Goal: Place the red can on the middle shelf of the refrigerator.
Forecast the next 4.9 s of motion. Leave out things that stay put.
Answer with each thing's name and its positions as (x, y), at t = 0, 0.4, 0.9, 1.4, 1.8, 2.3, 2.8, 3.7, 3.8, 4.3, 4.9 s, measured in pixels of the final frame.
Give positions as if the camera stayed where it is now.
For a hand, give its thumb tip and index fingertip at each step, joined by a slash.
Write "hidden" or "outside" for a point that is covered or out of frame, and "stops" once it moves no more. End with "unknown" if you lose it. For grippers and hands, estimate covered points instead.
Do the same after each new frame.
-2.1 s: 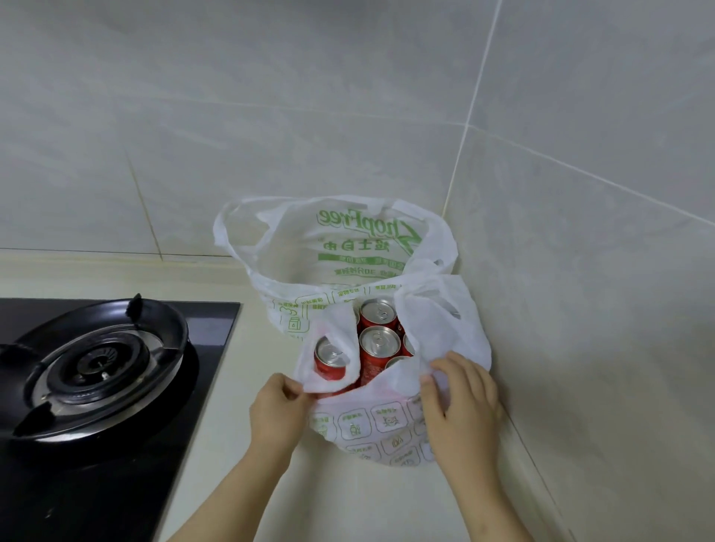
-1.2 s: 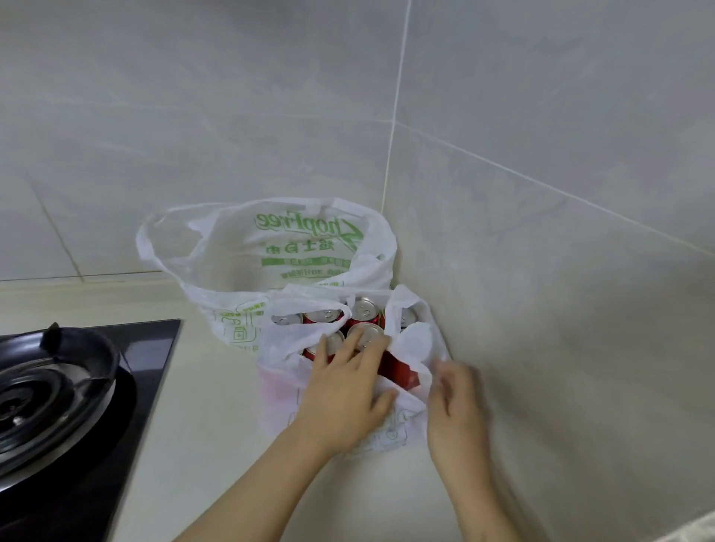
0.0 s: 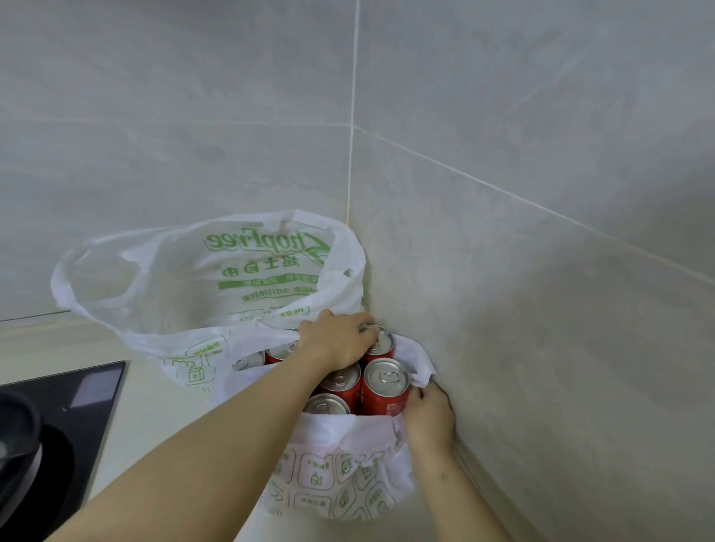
white plastic bag with green icon pattern: (333, 441) (316, 456) (312, 457) (317, 460) (322, 456) (322, 485) (318, 479) (309, 478) (306, 484) (296, 485) (309, 504)
left hand: (375, 324)/(374, 319) (349, 330)/(348, 319) (234, 360)/(247, 347) (213, 422)/(230, 411) (251, 479)/(247, 428) (289, 485)/(252, 421) (269, 455)/(238, 413) (304, 366)/(289, 327) (294, 353)/(284, 325) (224, 357)/(224, 359) (211, 469)/(211, 473)
right hand: (413, 380)/(405, 378) (378, 448)/(395, 409) (379, 372)/(385, 361) (414, 397)/(402, 381) (412, 416)/(409, 415) (368, 467)/(373, 447) (391, 429)/(376, 397) (366, 408)/(353, 400) (369, 411)/(355, 415) (365, 409)/(356, 402) (371, 467)/(371, 432)

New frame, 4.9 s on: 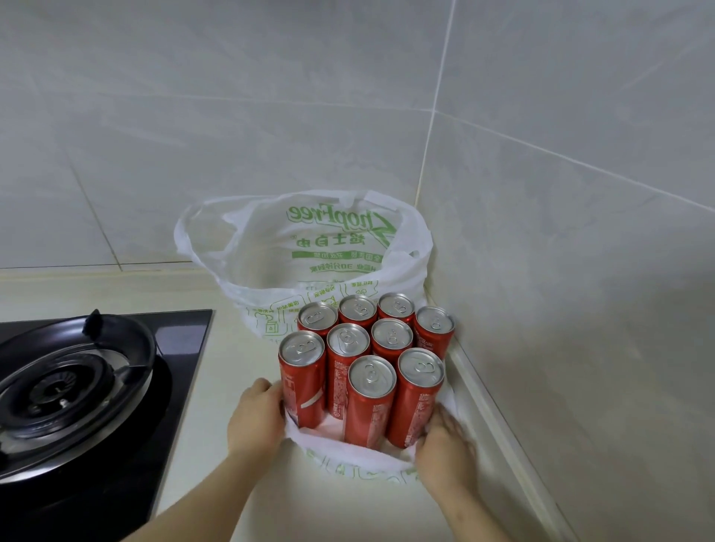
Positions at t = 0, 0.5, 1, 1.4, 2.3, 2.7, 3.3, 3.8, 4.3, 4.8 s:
red soda can: (369, 402) (369, 402) (391, 415) (389, 417) (361, 425) hidden hidden hidden hidden hidden
red soda can: (414, 397) (414, 397) (417, 390) (418, 396) (467, 411) outside hidden hidden hidden hidden
left hand: (281, 406)/(281, 409) (283, 421)/(275, 391) (397, 400)/(379, 355) (394, 409)/(373, 371) (400, 416)/(377, 353) outside unknown
right hand: (422, 432)/(423, 402) (407, 440)/(434, 405) (409, 392)/(409, 352) (395, 415)/(417, 378) (419, 415)/(470, 390) outside unknown

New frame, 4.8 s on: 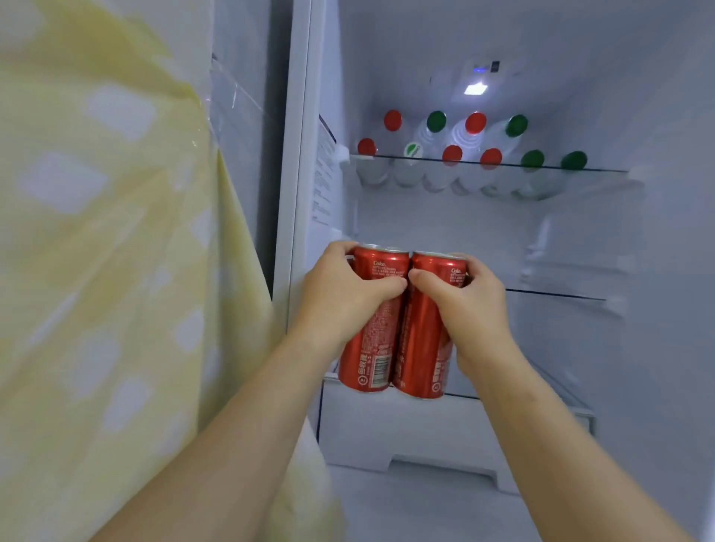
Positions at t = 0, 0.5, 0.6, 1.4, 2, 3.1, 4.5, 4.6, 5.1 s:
red soda can: (373, 318) (405, 220) (401, 220) (393, 230) (389, 233) (377, 235) (387, 239) stops
red soda can: (430, 325) (444, 228) (440, 227) (427, 234) (415, 236) (401, 236) (410, 240) stops
left hand: (411, 278)/(373, 245) (432, 189)/(415, 177) (428, 191)/(409, 180) (407, 233)/(384, 217) (399, 239)/(385, 230) (371, 232)/(368, 224) (428, 275)/(422, 274) (437, 304)/(426, 300) outside
right hand: (408, 270)/(427, 260) (427, 187)/(443, 180) (422, 189)/(439, 184) (415, 234)/(427, 226) (401, 239)/(412, 234) (401, 242)/(398, 242) (447, 284)/(451, 274) (456, 311)/(459, 298) outside

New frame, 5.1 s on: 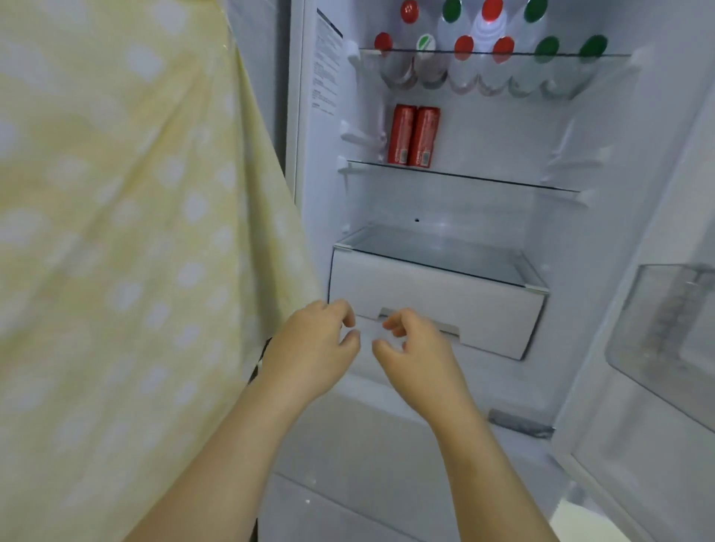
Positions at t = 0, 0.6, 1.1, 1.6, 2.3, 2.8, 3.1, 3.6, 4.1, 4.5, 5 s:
left hand: (357, 318)/(352, 310) outside unknown
right hand: (378, 332)/(380, 315) outside unknown

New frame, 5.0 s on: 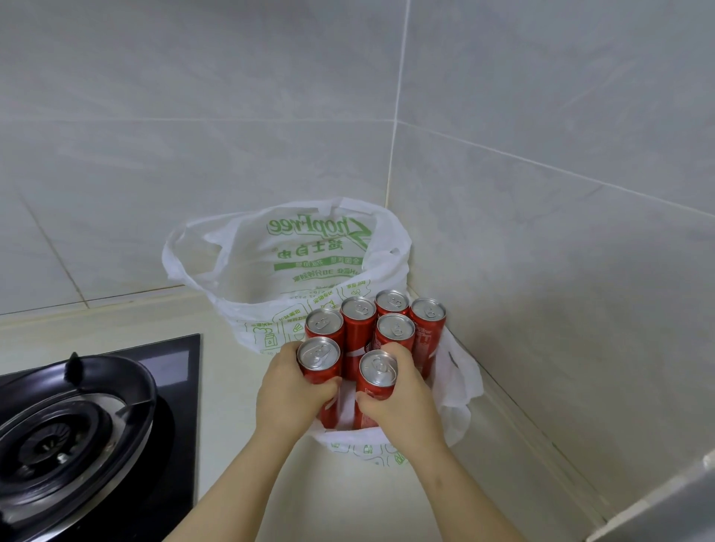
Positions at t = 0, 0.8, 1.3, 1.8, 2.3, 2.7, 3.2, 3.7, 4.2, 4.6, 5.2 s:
red soda can: (322, 379) (328, 392) (328, 392) (405, 359) outside hidden hidden hidden hidden hidden hidden
red soda can: (374, 387) (377, 393) (377, 393) (475, 409) hidden hidden hidden hidden hidden hidden hidden
left hand: (339, 379)/(316, 350) (353, 401)/(329, 370) (357, 408)/(331, 368) (432, 394)/(410, 340) outside unknown
right hand: (357, 396)/(371, 356) (355, 410)/(376, 361) (353, 414)/(372, 373) (432, 423)/(477, 387) unknown

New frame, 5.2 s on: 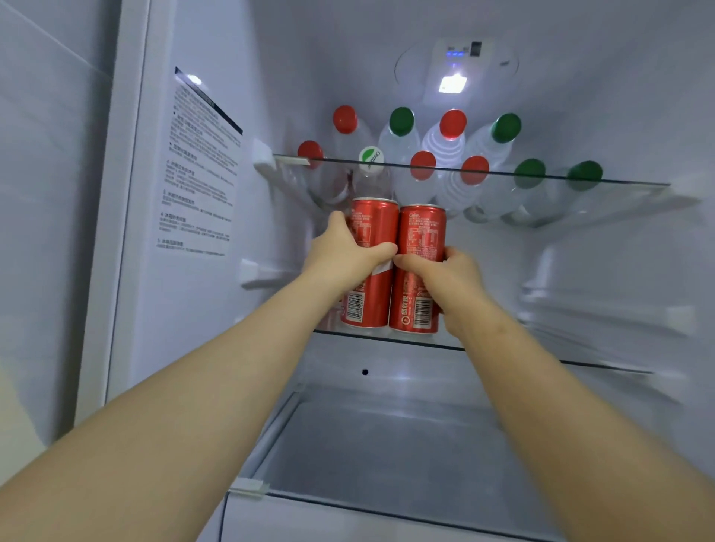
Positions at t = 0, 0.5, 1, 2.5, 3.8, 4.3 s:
red soda can: (370, 263) (374, 266) (386, 269) (394, 271) stops
left hand: (396, 241)/(363, 222) (393, 272)/(372, 249) (407, 276)/(383, 261) (387, 303)/(404, 280) (388, 284)/(397, 278) (396, 292)/(396, 287)
right hand: (390, 254)/(413, 246) (402, 273)/(421, 254) (406, 280)/(432, 259) (407, 308)/(413, 287) (416, 294)/(415, 295) (428, 297)/(432, 291)

